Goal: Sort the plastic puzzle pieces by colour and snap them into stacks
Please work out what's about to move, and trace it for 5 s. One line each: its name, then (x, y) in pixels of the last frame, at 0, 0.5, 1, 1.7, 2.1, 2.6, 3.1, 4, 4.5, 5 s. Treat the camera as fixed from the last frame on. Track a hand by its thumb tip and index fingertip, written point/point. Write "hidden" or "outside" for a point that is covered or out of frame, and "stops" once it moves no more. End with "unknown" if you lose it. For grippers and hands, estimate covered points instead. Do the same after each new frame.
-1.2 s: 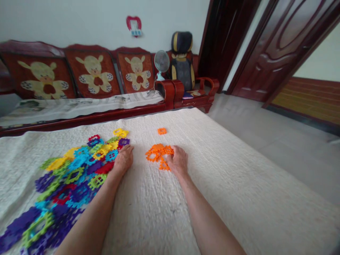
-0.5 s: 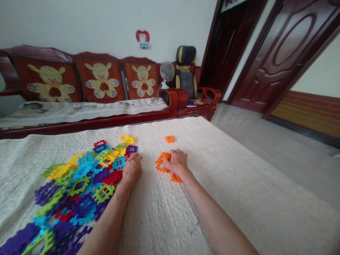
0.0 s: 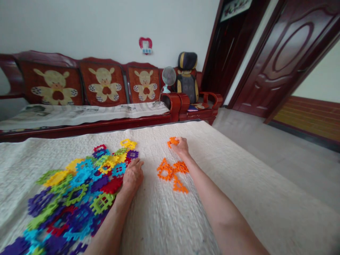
orange square piece with round hole: (165, 173) (165, 173) (165, 173) (166, 175) (163, 197) (163, 196) (172, 143) stops
right hand: (172, 145)/(175, 141) (169, 146)/(173, 142) (172, 147)/(171, 144) (167, 171)/(161, 173) (161, 195)/(157, 191) (165, 204)/(158, 197) (176, 146)/(172, 138) (171, 149)/(168, 138) (178, 183)/(171, 170) (178, 188)/(172, 182)

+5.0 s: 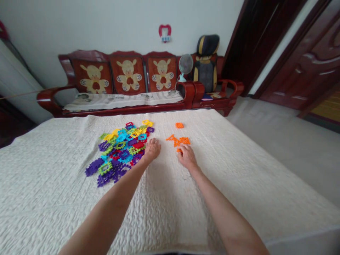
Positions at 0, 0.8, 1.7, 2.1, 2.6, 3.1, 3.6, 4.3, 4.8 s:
orange square puzzle piece: (184, 140) (184, 140) (185, 140) (190, 139) (189, 139) (185, 141) (185, 139) (180, 123) (179, 124)
right hand: (180, 152)/(177, 149) (182, 151)/(180, 146) (185, 147)/(185, 142) (189, 146)/(191, 143) (189, 144)/(186, 142) (188, 139)/(186, 139) (188, 143)/(185, 141) (184, 129)/(181, 123) (187, 150)/(185, 142)

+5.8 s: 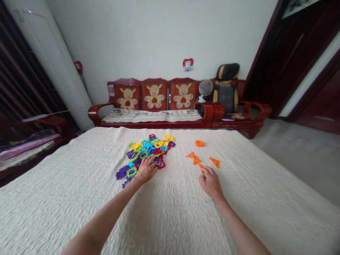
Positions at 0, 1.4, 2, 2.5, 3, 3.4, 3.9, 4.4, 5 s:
green square frame piece: (131, 172) (131, 172) (136, 165) (131, 171) (142, 168) (145, 176) stops
red square frame piece: (159, 163) (161, 164) (164, 165) (164, 165) (164, 165) (164, 165) (170, 164) hidden hidden
left hand: (156, 167)/(158, 163) (159, 174)/(161, 170) (139, 169)/(140, 165) (123, 166)/(122, 164) (139, 158)/(139, 155) (133, 159)/(134, 159) (166, 165)/(168, 163) (171, 166)/(173, 167) (171, 165)/(173, 164)

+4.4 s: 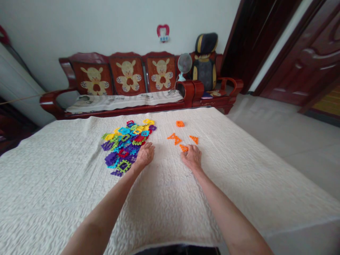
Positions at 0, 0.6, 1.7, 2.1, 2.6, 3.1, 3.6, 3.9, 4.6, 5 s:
orange triangle puzzle piece: (194, 140) (194, 140) (194, 140) (194, 140) (195, 139) (195, 135) (195, 143) (195, 143) (183, 122) (184, 130)
left hand: (153, 150)/(155, 151) (153, 149)/(155, 148) (149, 147)/(152, 146) stops
right hand: (184, 152)/(186, 147) (186, 152)/(186, 147) (186, 153)/(186, 146) (187, 153)/(187, 146) (196, 144)/(197, 138) (194, 138)/(193, 133) (197, 144)/(196, 139) (198, 145)/(196, 142) (185, 124)/(183, 121) (187, 132)/(184, 127)

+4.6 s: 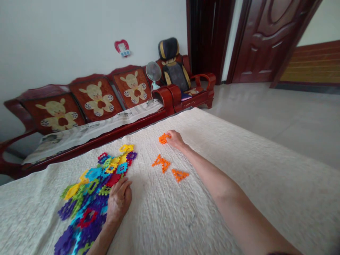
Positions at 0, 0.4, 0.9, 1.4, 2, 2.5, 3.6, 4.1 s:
orange triangle puzzle piece: (166, 136) (170, 145) (166, 149) (166, 149) (168, 146) (167, 140) stops
right hand: (168, 139)/(165, 136) (174, 147)/(168, 142) (157, 141)/(164, 134) (160, 142)/(164, 134) (169, 147)/(171, 148) (174, 143)/(170, 142) (168, 137)/(167, 137) (168, 142)/(167, 138)

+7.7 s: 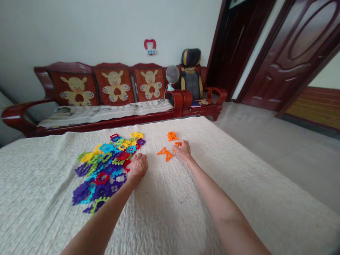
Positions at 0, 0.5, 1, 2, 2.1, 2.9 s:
orange triangle puzzle piece: (178, 145) (175, 138) stops
orange triangle puzzle piece: (169, 156) (169, 156) (169, 156) (178, 149) (177, 153) (173, 153)
right hand: (174, 146)/(177, 143) (172, 139)/(175, 137) (173, 137)/(177, 136) (176, 152)/(176, 150) (178, 152)/(177, 150) (178, 151)/(174, 151)

